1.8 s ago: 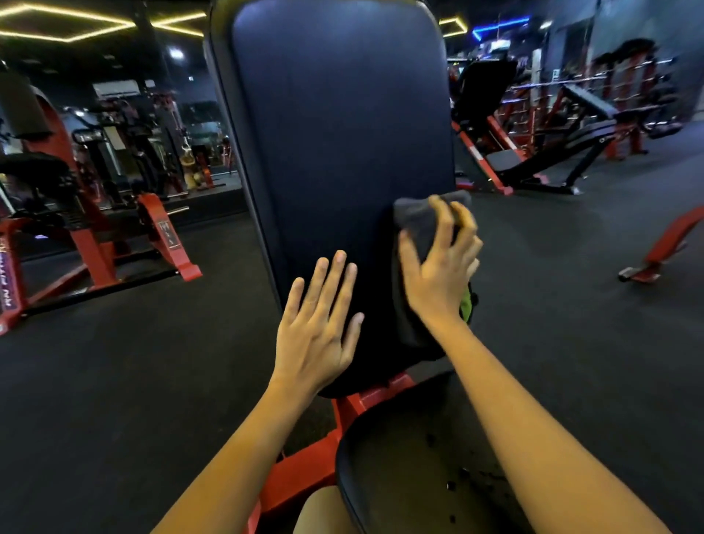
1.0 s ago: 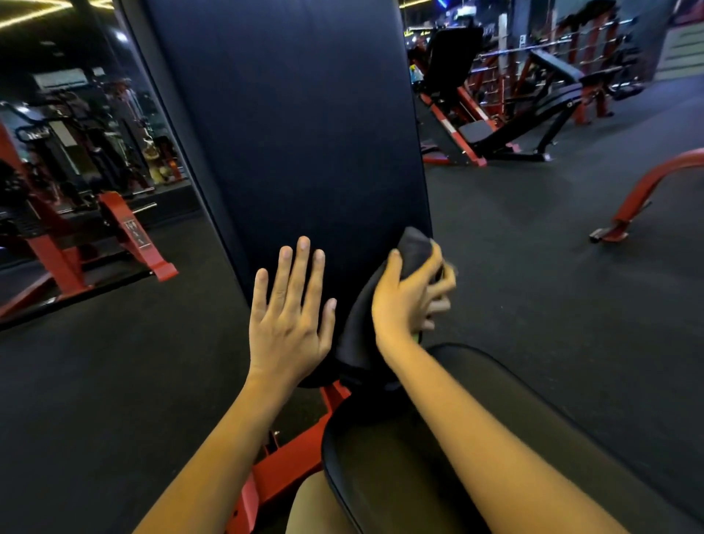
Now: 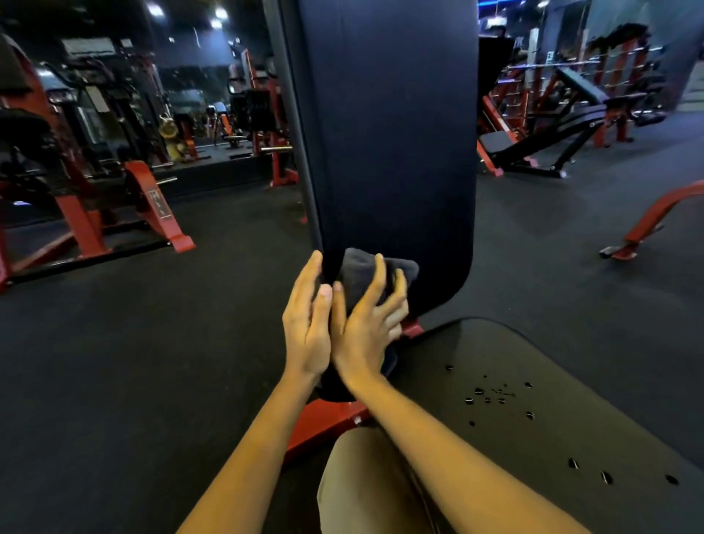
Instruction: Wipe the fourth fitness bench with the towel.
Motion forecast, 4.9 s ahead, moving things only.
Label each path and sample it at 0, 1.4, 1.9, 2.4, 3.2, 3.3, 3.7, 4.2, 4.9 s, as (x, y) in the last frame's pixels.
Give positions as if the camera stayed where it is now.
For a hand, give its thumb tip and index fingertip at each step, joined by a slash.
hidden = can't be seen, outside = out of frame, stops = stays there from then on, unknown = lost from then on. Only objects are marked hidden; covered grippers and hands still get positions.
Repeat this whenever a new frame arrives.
gray and green towel: (368, 308) (356, 175) (356, 165) (352, 116) outside outside outside (484, 67) outside
left hand: (325, 285)/(313, 252) (354, 282)/(311, 243) (354, 281)/(317, 241) (354, 243)/(308, 195) outside outside outside outside (336, 36)/outside
right hand: (341, 280)/(381, 257) (301, 226)/(285, 189) (302, 224)/(293, 196) (295, 172)/(279, 133) outside outside outside outside outside

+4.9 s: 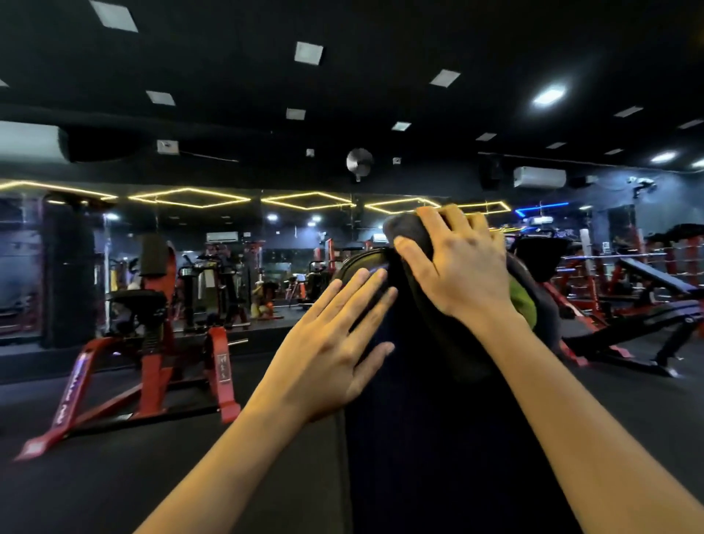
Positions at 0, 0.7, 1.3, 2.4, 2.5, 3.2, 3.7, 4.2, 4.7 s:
gray and green towel: (468, 292) (398, 335) (413, 482) outside outside (488, 465) (469, 320) (442, 249) (461, 249)
left hand: (388, 335)/(384, 284) (355, 462)/(329, 378) outside outside outside (380, 482)/(342, 419) (366, 268)/(349, 246) (384, 249)/(376, 251) (411, 244)/(403, 241)
right hand: (400, 236)/(416, 214) (302, 331)/(313, 288) (329, 511)/(327, 455) outside outside (454, 413)/(489, 381) (437, 275)/(472, 264) (389, 232)/(407, 235) (413, 236)/(431, 246)

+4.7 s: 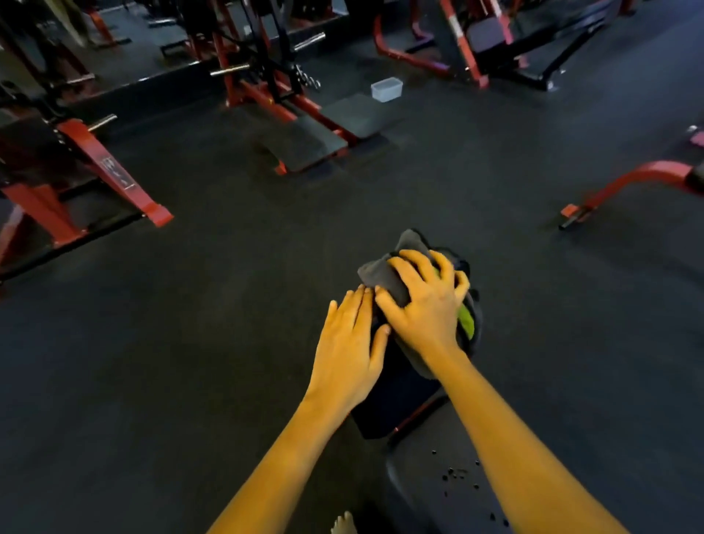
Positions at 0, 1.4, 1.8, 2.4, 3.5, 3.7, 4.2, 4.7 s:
gray and green towel: (424, 297) (465, 338) (450, 361) (493, 439) (544, 514) outside outside outside
right hand: (381, 282)/(392, 261) (453, 304)/(445, 313) (441, 338)/(438, 342) (500, 398)/(497, 400) (522, 447)/(533, 458) (545, 475)/(560, 488) outside outside

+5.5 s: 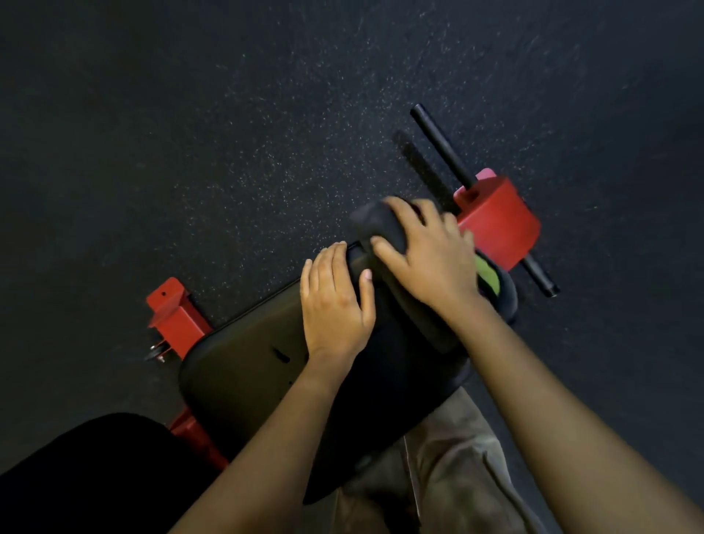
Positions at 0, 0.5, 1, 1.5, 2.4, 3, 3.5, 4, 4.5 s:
gray and green towel: (435, 275) (468, 368) (445, 398) (446, 385) (434, 383) (437, 373) (449, 364) (416, 320) (376, 305)
left hand: (362, 267)/(340, 245) (375, 343)/(357, 306) (362, 391)/(340, 352) (358, 392)/(339, 353) (339, 386)/(313, 351) stops
right hand: (373, 234)/(388, 193) (460, 333)/(496, 295) (448, 354)/(497, 335) (402, 343)/(437, 308) (390, 395)/(385, 348) (393, 383)/(391, 334) (402, 347)/(418, 298) (355, 329)/(356, 277) (311, 313)/(319, 256)

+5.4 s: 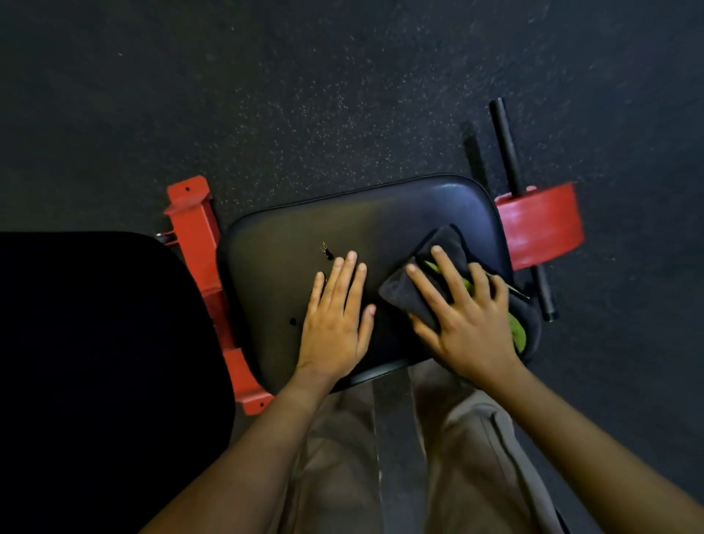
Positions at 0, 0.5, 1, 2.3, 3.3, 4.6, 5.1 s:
gray and green towel: (460, 297) (457, 267) (440, 284) (402, 208) (370, 193) (275, 218) (260, 232)
left hand: (368, 301)/(357, 261) (371, 317)/(343, 293) (358, 357)/(318, 350) (330, 264)/(294, 269) (330, 254)/(285, 272) (328, 257)/(283, 273) (326, 330)/(295, 346)
right hand: (411, 312)/(413, 260) (426, 310)/(392, 265) (425, 332)/(380, 305) (357, 239)/(327, 207) (314, 201)/(306, 170) (231, 249)/(199, 211) (233, 280)/(214, 255)

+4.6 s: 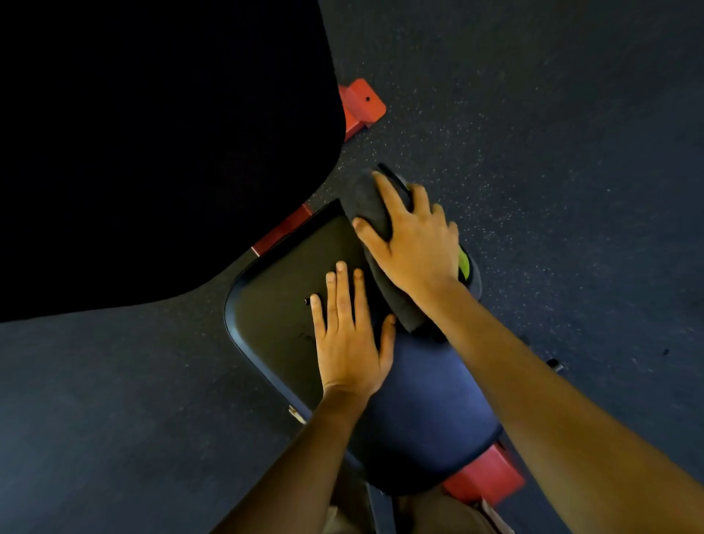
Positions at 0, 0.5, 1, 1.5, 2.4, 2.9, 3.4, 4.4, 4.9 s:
gray and green towel: (405, 248) (385, 239) (304, 300) (271, 316) (283, 336) (275, 331) (276, 330) (311, 321) (311, 325)
left hand: (385, 310)/(350, 270) (314, 338)/(283, 311) (286, 378)/(251, 351) (343, 432)/(299, 403) (354, 430)/(295, 417) (358, 430)/(294, 425) (361, 429)/(295, 424) (357, 424)/(275, 386) (359, 442)/(276, 385)
right hand: (358, 217)/(381, 168) (327, 231)/(342, 197) (250, 297)/(262, 257) (247, 360)/(225, 329) (270, 393)/(247, 360) (259, 383)/(238, 352) (258, 379)/(233, 348) (277, 339)/(264, 297) (268, 336)/(257, 294)

